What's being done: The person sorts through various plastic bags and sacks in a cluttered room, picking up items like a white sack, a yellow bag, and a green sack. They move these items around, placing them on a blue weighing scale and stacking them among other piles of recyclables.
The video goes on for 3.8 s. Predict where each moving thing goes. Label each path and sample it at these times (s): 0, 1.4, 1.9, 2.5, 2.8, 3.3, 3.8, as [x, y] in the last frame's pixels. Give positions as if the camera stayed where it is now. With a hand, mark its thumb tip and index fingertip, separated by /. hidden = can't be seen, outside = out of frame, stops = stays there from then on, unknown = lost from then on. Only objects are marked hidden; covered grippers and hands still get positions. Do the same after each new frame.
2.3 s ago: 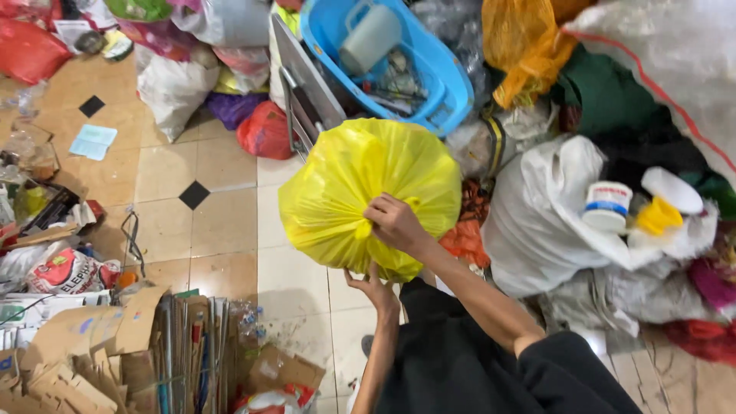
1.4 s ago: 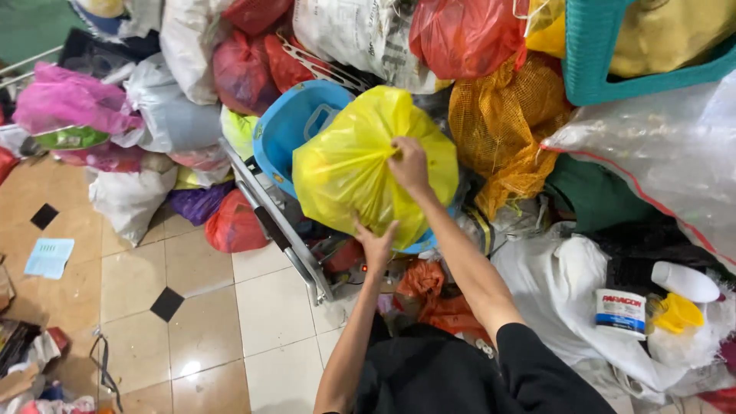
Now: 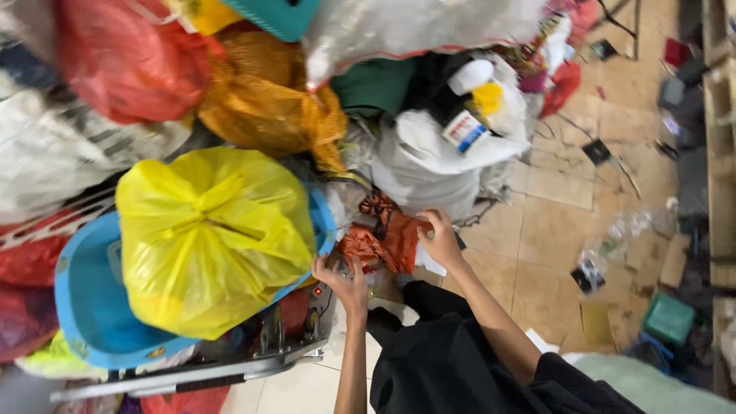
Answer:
left hand: [355, 257]/[324, 255] [663, 182]/[653, 161] outside outside outside outside outside
right hand: [420, 230]/[419, 218] [705, 194]/[721, 181] outside outside outside outside outside

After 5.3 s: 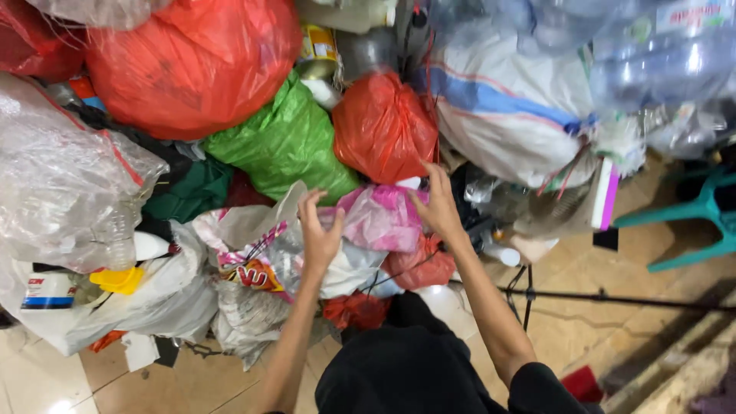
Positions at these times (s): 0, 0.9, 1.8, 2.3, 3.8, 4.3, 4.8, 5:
green woven sack tied with black string: hidden outside outside outside [348, 17] [340, 28] [375, 34] [374, 41]
left hand: [341, 208]/[323, 190] outside [313, 43]/[307, 43] [307, 62]/[302, 64] [323, 151]/[319, 154] [266, 168]/[262, 165] [377, 180]/[371, 183] [360, 190]/[355, 192]
right hand: [409, 191]/[423, 160] outside [407, 60]/[408, 62] [406, 84]/[405, 85] [409, 167]/[414, 158] [373, 193]/[375, 188] [463, 156]/[467, 155] [443, 180]/[445, 180]

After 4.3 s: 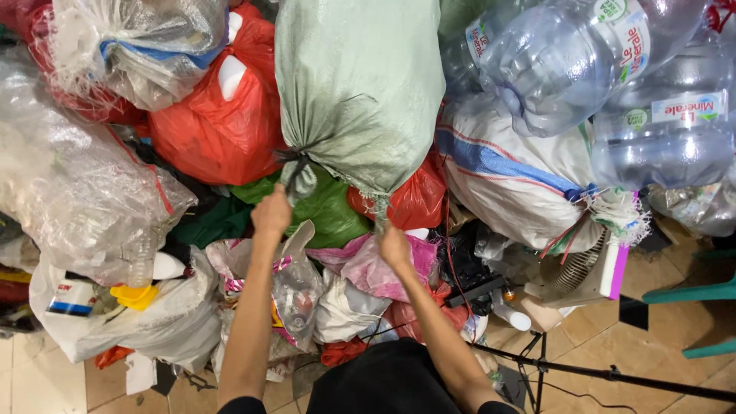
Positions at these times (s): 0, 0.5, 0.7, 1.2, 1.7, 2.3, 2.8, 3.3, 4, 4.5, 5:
green woven sack tied with black string: [360, 83] [390, 88] [389, 95] [381, 119] [392, 135] [393, 167] [379, 188] [380, 207] [374, 214] [368, 207] [360, 214]
left hand: [282, 196]/[279, 194] [380, 215]/[375, 217] [364, 223]/[360, 225] [334, 238]/[331, 242] [364, 268]/[360, 272] [369, 297]/[368, 297] [345, 299]/[317, 277] [343, 331]/[333, 315] [330, 347]/[323, 338] [315, 337]/[304, 334] [312, 339]/[300, 338]
right hand: [379, 229]/[382, 225] [469, 201]/[473, 201] [449, 223]/[452, 224] [417, 239]/[419, 238] [444, 254]/[445, 252] [450, 292]/[450, 291] [398, 318]/[398, 311] [389, 340]/[384, 333] [378, 361]/[375, 357] [379, 333]/[371, 335] [304, 187]/[292, 180]

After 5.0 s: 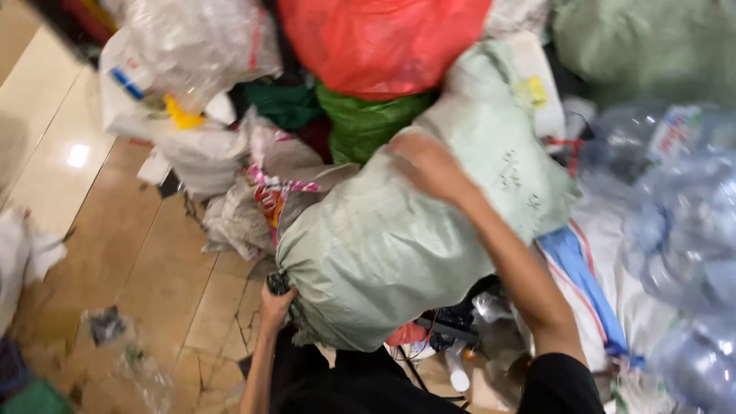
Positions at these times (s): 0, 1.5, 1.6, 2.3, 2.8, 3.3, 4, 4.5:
green woven sack tied with black string: [420, 213] [409, 209] [404, 223] [349, 294] [182, 411] outside outside [82, 400]
left hand: [297, 285]/[288, 274] [319, 335]/[291, 308] [315, 309]/[285, 285] [284, 356]/[257, 316] outside outside outside outside
right hand: [396, 167]/[391, 151] [244, 241]/[245, 212] [234, 238]/[241, 210] [179, 313]/[184, 298] outside outside [62, 388]/[84, 377] [73, 346]/[93, 340]

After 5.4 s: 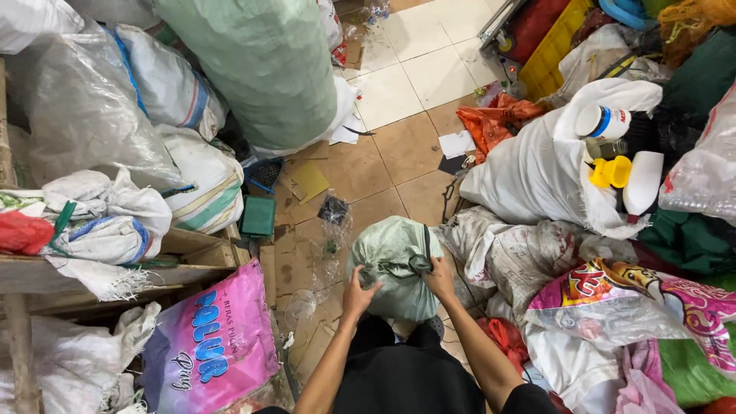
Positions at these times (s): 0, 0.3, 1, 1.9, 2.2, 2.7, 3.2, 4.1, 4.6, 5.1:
green woven sack tied with black string: [396, 267] [390, 261] [372, 246] [444, 144] [455, 110] [425, 72] [443, 23] outside outside outside
left hand: [380, 281]/[363, 271] [375, 273]/[369, 264] [321, 240]/[326, 244] [405, 134]/[408, 138] [413, 99]/[416, 103] [378, 69]/[382, 75] [417, 4]/[418, 7] outside outside outside
right hand: [423, 269]/[428, 255] [426, 267]/[428, 253] [410, 225]/[408, 211] [479, 159]/[477, 156] [499, 132]/[487, 139] [459, 73]/[462, 66] [479, 39]/[485, 35] outside outside outside

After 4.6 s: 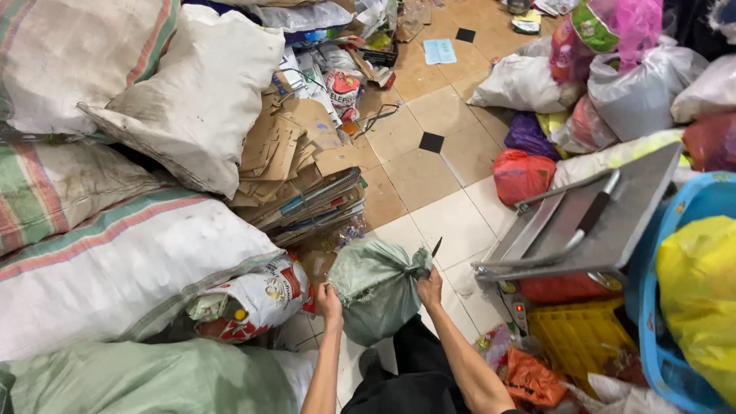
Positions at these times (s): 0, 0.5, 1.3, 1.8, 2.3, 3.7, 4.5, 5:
green woven sack tied with black string: [373, 289] [384, 254] [394, 186] [394, 185] [393, 182] [399, 161] stops
small white sack with red print: [255, 299] [255, 299] [255, 299] [255, 299] [255, 299] [255, 299] [254, 300] [295, 277]
left hand: [328, 283]/[334, 285] [346, 222]/[351, 225] [361, 176]/[365, 179] [377, 156]/[378, 161] [386, 162]/[372, 164] [271, 306]/[269, 306] [247, 312]/[246, 316] [272, 309]/[273, 314]
right hand: [424, 272]/[423, 261] [432, 207]/[432, 201] [415, 124]/[412, 118] [408, 123]/[404, 114] [418, 123]/[413, 102] [274, 255]/[266, 251] [255, 274]/[258, 270] [312, 248]/[311, 246]

